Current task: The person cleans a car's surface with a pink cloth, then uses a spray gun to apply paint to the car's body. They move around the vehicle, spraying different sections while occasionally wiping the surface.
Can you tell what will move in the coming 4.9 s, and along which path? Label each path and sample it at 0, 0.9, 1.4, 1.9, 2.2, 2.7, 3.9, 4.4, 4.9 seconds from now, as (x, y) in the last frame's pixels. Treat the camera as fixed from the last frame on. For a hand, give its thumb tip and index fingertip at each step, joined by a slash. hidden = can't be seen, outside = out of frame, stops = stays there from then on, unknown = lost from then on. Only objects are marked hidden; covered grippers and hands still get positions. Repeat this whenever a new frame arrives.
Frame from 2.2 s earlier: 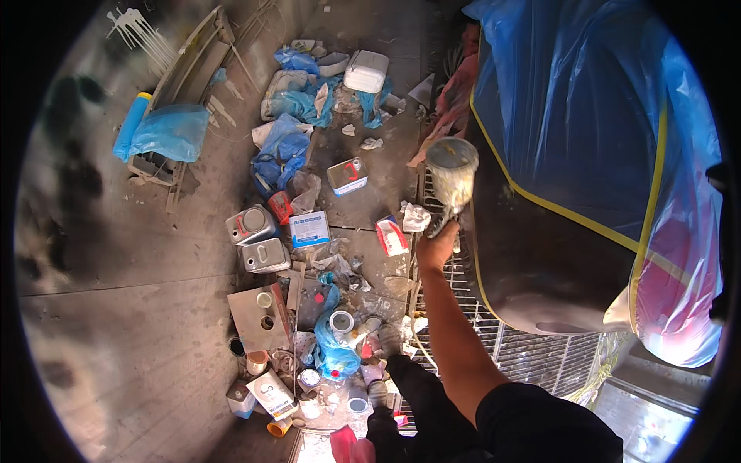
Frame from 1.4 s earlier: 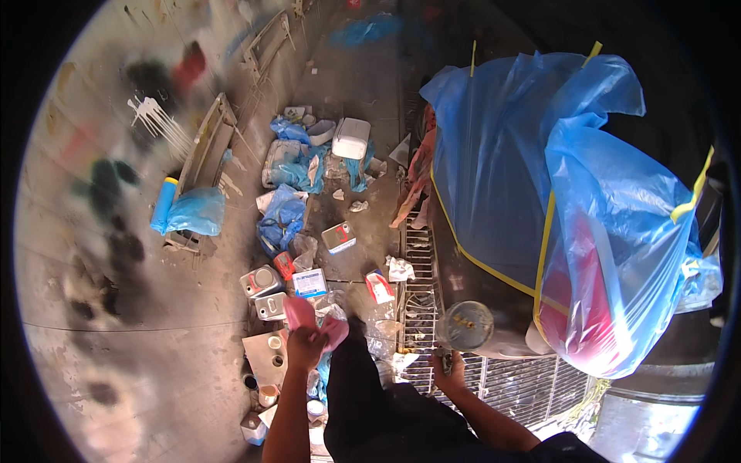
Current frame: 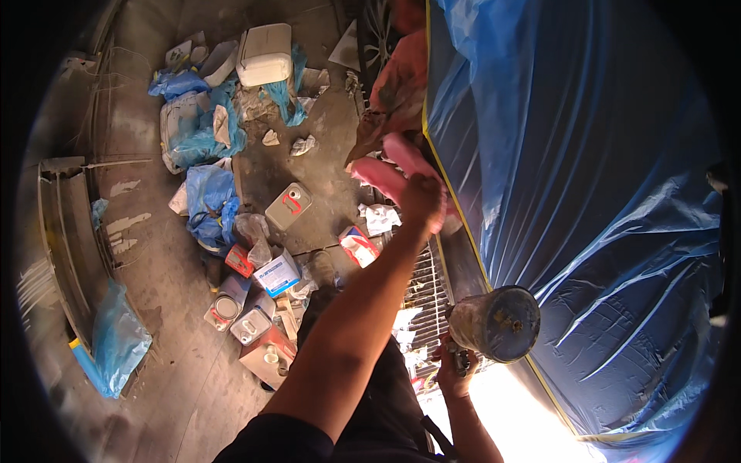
paint spray gun with cup: (486, 329) (481, 338) (471, 345) (447, 364) (420, 366) (404, 370) (393, 305) (391, 305) (372, 258)
pink cloth: (394, 174) (408, 188) (359, 260) (260, 277) (365, 214) (412, 165) (247, 296) (235, 289) (231, 288)
left hand: (426, 176)/(424, 181) (449, 223)/(444, 224) (331, 220)/(323, 235) (274, 260)/(269, 277) (384, 186)/(386, 193) (426, 173)/(421, 174) (252, 332)/(248, 325) (218, 321)/(217, 315) (214, 315)/(206, 305)
right hand: (442, 343)/(444, 337) (439, 354)/(441, 349) (444, 362)/(448, 356) (424, 384)/(445, 379) (388, 375)/(400, 368) (372, 374)/(384, 367) (380, 325)/(396, 319) (377, 326)/(395, 323) (363, 304)/(384, 297)

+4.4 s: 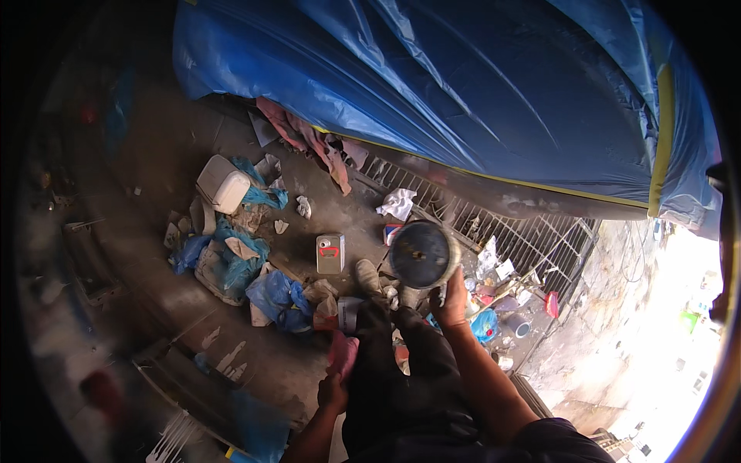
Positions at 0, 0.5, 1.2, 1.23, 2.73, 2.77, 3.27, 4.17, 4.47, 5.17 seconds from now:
paint spray gun with cup: (426, 259) (367, 245) (404, 240) (391, 236) (405, 270) (385, 264) (297, 197) (507, 295) (530, 277) (592, 233)
left hand: (343, 382)/(341, 380) (337, 381)/(328, 379) (326, 381)/(318, 377) (324, 381)/(317, 377) (313, 374)/(309, 370) (310, 378)/(306, 375) (328, 410)/(327, 406) (301, 314)/(298, 303) (338, 308)/(332, 295) (377, 312)/(370, 299)
right hand: (433, 282)/(442, 268) (396, 278)/(405, 260) (432, 285)/(442, 274) (420, 280)/(431, 268) (433, 304)/(440, 298) (416, 293)/(424, 289) (348, 225)/(348, 208) (503, 340)/(515, 322) (524, 324)/(527, 307) (577, 285)/(579, 273)

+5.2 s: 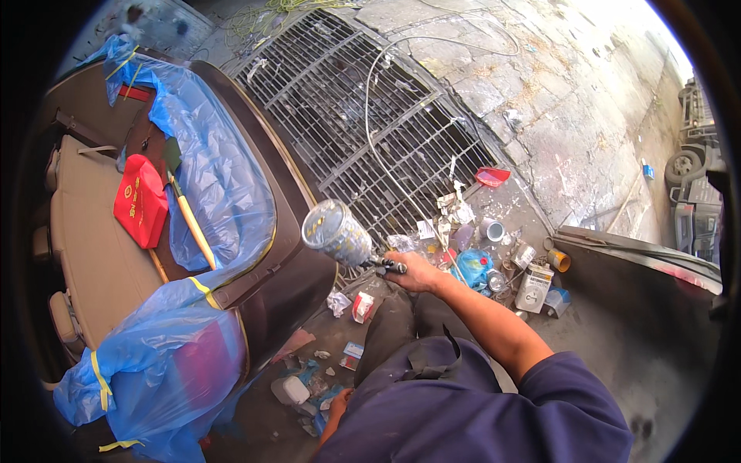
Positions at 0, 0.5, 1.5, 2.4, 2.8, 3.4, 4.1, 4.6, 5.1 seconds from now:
paint spray gun with cup: (344, 238) (339, 244) (296, 184) (234, 229) (225, 229) (255, 120) (261, 152) (223, 82) (186, 42)
pale yellow air hose: (380, 162) (369, 161) (329, 127) (287, 129) (285, 117) (367, 134) (267, 81) (305, 45) (267, 25)
left hand: (356, 393)/(352, 388) (352, 382)/(350, 377) (422, 370)/(421, 367) (430, 356)/(427, 354) (430, 353)/(429, 351) (431, 327)/(429, 324) (385, 267)/(388, 272) (378, 200)/(382, 215) unknown
right hand: (387, 276)/(383, 261) (382, 274)/(379, 262) (336, 201)/(343, 199) (285, 233)/(289, 236) (277, 237)/(292, 242) (286, 136)/(292, 136) (298, 139)/(297, 141) (247, 78)/(250, 78) (205, 43)/(210, 40)

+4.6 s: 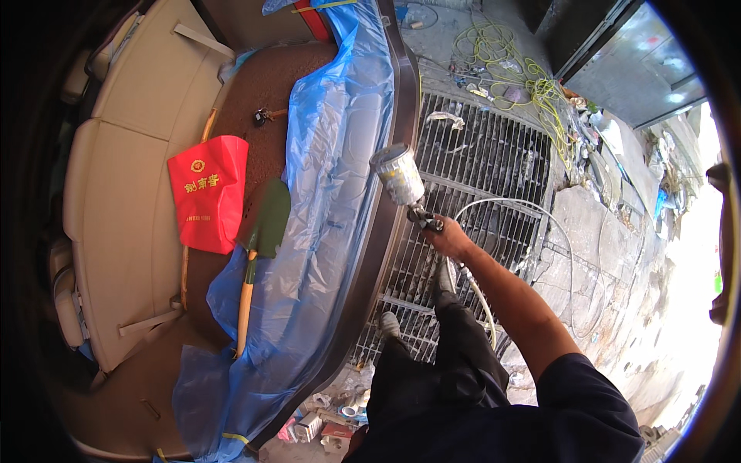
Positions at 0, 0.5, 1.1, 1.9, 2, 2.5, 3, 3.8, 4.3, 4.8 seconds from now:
paint spray gun with cup: (402, 184) (432, 45) (572, 107) outside outside hidden hidden outside outside outside
pale yellow air hose: (484, 303) (506, 202) (508, 115) outside outside outside outside outside outside (166, 12)
right hand: (421, 231)/(424, 225) (447, 87)/(455, 88) (562, 143)/(560, 144) outside outside unknown

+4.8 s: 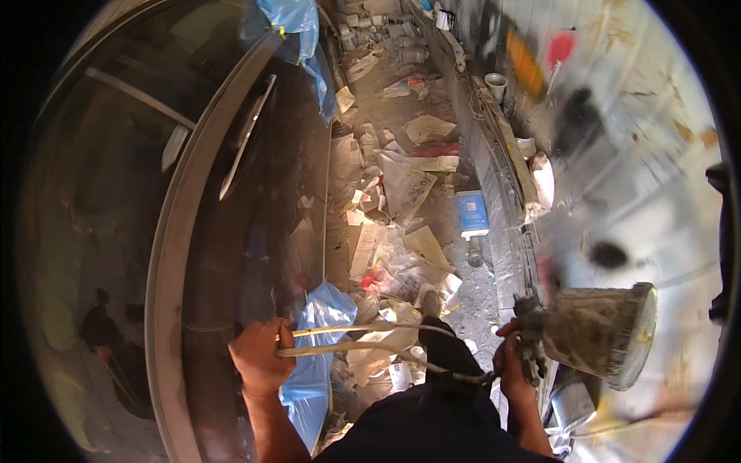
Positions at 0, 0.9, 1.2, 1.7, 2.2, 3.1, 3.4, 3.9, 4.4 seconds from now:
paint spray gun with cup: (579, 333) (475, 26) (447, 15) (383, 11) (350, 12) (340, 4) (340, 10) (345, 8) (347, 11)
pale yellow air hose: (370, 345) (354, 53) (367, 56) hidden hidden (356, 8) (358, 8) (360, 8) hidden
left hand: (282, 323)/(282, 325) (307, 49)/(305, 50) (325, 60)/(323, 58) (336, 43)/(331, 40) (304, 30)/(297, 24) (307, 28)/(303, 23) (309, 23)/(303, 19) (306, 35)/(309, 31) (305, 30)/(305, 28)
right hand: (508, 339)/(509, 326) (431, 41)/(432, 46) (416, 23)/(415, 26) (378, 20)/(376, 21) (354, 17)/(354, 19) (342, 10)/(341, 11) (344, 11)/(344, 13) (347, 10)/(351, 12) (349, 12)/(351, 14)

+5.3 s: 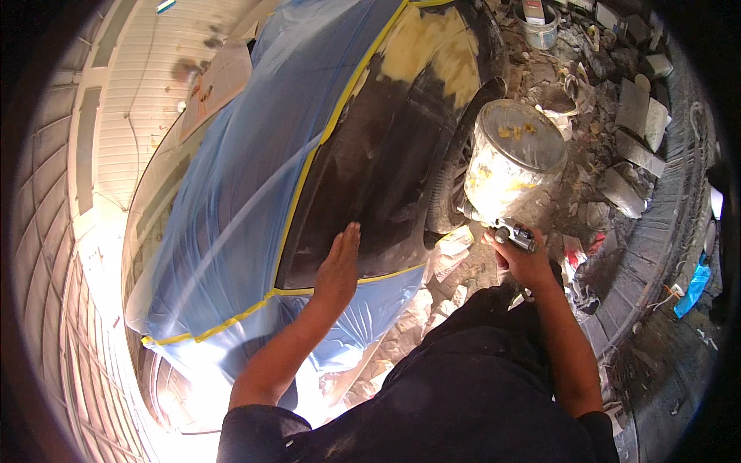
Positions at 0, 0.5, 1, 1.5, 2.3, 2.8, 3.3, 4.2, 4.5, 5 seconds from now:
paint spray gun with cup: (509, 171) (451, 202) (510, 132) (483, 78) (545, 51) (581, 82) (556, 95) (559, 44) (554, 14) (571, 35)
left hand: (347, 262)/(354, 233) (355, 253)/(361, 223) (371, 201)/(354, 160) (417, 107)/(399, 62) (428, 81)/(412, 46) (454, 132)/(465, 100) (443, 96)/(456, 68) (474, 48)/(477, 20) (467, 85)/(483, 63) (498, 53)/(492, 34)
right hand: (488, 238)/(489, 242) (457, 260)/(457, 254) (488, 199)/(483, 198) (481, 136)/(471, 136) (535, 89)/(531, 99) (548, 116)/(544, 119) (533, 132)/(528, 135) (550, 67)/(545, 74) (552, 33)/(546, 37) (558, 46)/(561, 56)

